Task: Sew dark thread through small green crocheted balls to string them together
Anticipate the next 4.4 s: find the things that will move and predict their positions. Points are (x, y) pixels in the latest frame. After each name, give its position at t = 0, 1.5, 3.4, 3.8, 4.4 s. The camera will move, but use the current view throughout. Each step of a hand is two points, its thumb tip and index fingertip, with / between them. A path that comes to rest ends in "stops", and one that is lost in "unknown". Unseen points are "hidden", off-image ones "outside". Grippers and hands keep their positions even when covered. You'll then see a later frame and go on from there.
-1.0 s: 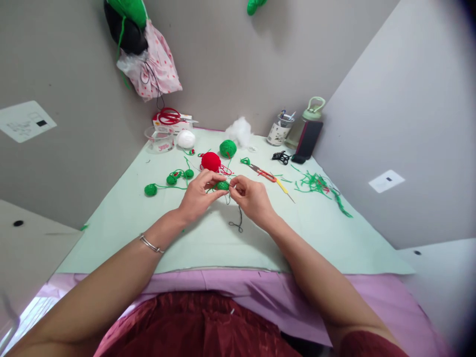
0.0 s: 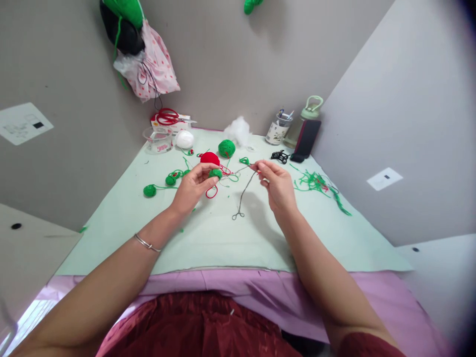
small green crocheted ball: (216, 174) (220, 181) (156, 150) (175, 147) (212, 168)
dark thread with needle: (242, 194) (219, 196) hidden hidden (228, 198)
left hand: (218, 179)/(219, 170) (224, 186)/(225, 173) (157, 148)/(152, 148) (174, 149)/(171, 145) (214, 172)/(215, 162)
right hand: (259, 163)/(255, 165) (218, 205)/(222, 216) unknown

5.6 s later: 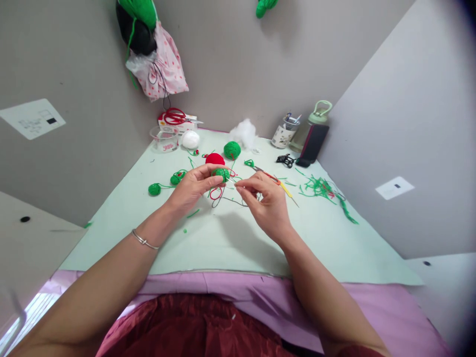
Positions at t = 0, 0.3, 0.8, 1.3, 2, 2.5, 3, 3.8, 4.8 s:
small green crocheted ball: (222, 175) (222, 176) (224, 178) (225, 179) (224, 184) (225, 187) (222, 182) (224, 181) (226, 183)
dark thread with needle: (235, 201) (236, 201) (234, 201) (226, 201) (222, 207) (258, 185) (263, 209) (258, 188) (235, 200)
left hand: (225, 177)/(228, 169) (225, 178)/(228, 170) (228, 181)/(227, 174) (230, 185)/(229, 175) (232, 193)/(231, 182) (231, 195)/(233, 185) (228, 189)/(231, 181) (227, 186)/(233, 175) (229, 188)/(231, 179)
right hand: (240, 187)/(234, 190) (240, 188)/(234, 190) (234, 188)/(233, 190) (229, 188)/(234, 190) (233, 187)/(233, 188) (336, 141)/(319, 157) (318, 143)/(304, 146) (284, 163)/(275, 168) (247, 187)/(242, 194)

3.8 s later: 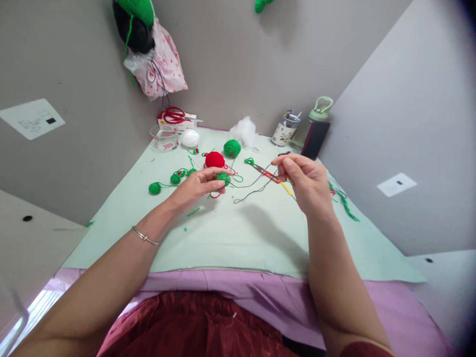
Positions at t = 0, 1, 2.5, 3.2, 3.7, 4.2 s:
small green crocheted ball: (223, 179) (225, 181) (230, 186) (231, 186) (232, 189) (233, 192)
dark thread with needle: (257, 185) (234, 198) (233, 204) (237, 203) (239, 204) (241, 205)
left hand: (225, 183)/(232, 173) (228, 186)/(230, 177) (230, 191)/(235, 180) (232, 192)/(238, 180) (234, 195)/(238, 184) (235, 197)/(242, 189)
right hand: (282, 160)/(273, 165) (246, 185)/(241, 192) (238, 188)/(238, 191) (243, 188)/(237, 189) (241, 190)/(240, 192) (246, 192)/(239, 194)

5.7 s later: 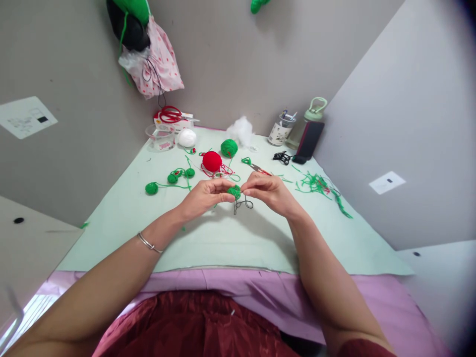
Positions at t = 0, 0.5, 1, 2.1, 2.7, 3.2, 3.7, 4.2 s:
small green crocheted ball: (234, 192) (233, 188) (226, 183) (215, 171) (219, 177) (220, 175) (223, 179) (226, 183)
dark thread with needle: (242, 203) (240, 203) (233, 205) (256, 209) (230, 189) (247, 210) (238, 211) (238, 212)
left hand: (237, 198)/(239, 189) (237, 196)/(237, 185) (234, 190)/(230, 183) (218, 178)/(216, 167) (224, 183)/(226, 172) (224, 182)/(221, 171) (226, 186)/(227, 175) (230, 190)/(231, 178)
right hand: (243, 192)/(241, 194) (238, 189)/(241, 189) (233, 189)/(230, 190) (344, 136)/(343, 149) (225, 187)/(230, 191) (248, 181)/(243, 184) (242, 185)/(235, 188) (241, 188)/(236, 192)

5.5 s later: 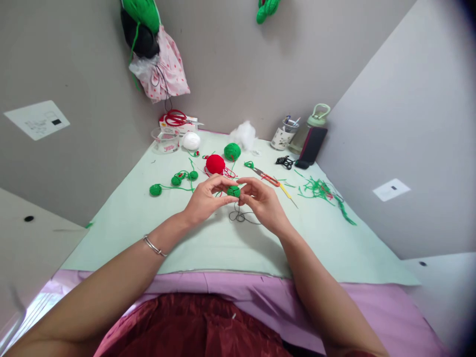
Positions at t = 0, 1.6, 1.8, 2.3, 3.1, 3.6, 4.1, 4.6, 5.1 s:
small green crocheted ball: (234, 191) (228, 201) (228, 199) (230, 203) (224, 195) (228, 198) (235, 199) (241, 211) (239, 207)
dark thread with needle: (240, 215) (260, 193) (239, 198) (265, 181) (244, 199) (241, 204) (248, 195) (243, 195) (253, 193)
left hand: (239, 199)/(238, 187) (232, 193)/(237, 200) (232, 187)/(236, 201) (234, 193)/(238, 207) (230, 182)/(232, 196) (234, 186)/(237, 197) (236, 199)/(244, 195) (247, 213)/(249, 209) (241, 208)/(247, 203)
right hand: (239, 196)/(236, 185) (307, 146)/(307, 172) (243, 195)/(246, 207) (305, 161)/(307, 169) (248, 201)/(243, 211) (245, 186)/(236, 195) (256, 178)/(259, 196) (251, 174)/(260, 188) (267, 180)/(265, 182)

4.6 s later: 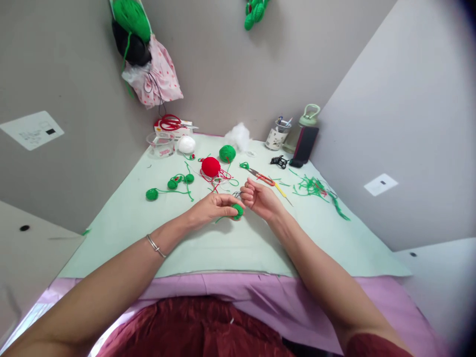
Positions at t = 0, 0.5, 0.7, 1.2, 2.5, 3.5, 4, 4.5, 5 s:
small green crocheted ball: (237, 211) (234, 207) (235, 207) (231, 201) (226, 194) (229, 197) (231, 200) (236, 196) (195, 158)
dark thread with needle: (237, 195) (248, 193) stops
red-handled thread snips: (262, 178) (261, 176) (262, 177) (271, 170) (241, 192) (260, 177) (255, 180) (251, 183) (247, 186)
left hand: (242, 213)/(244, 209) (236, 208)/(242, 204) (235, 211)/(241, 202) (233, 206)/(239, 193) (232, 201)/(235, 182) (231, 201)/(236, 180) (230, 191)/(236, 184) (235, 195)/(235, 200) (194, 159)/(194, 164)
right hand: (245, 175)/(255, 189) (262, 180)/(260, 182) (274, 177)/(269, 175) (272, 171)/(268, 170) (243, 193)/(242, 200) (262, 176)/(262, 175) (231, 203)/(226, 194) (232, 201)/(230, 194) (249, 189)/(244, 191)

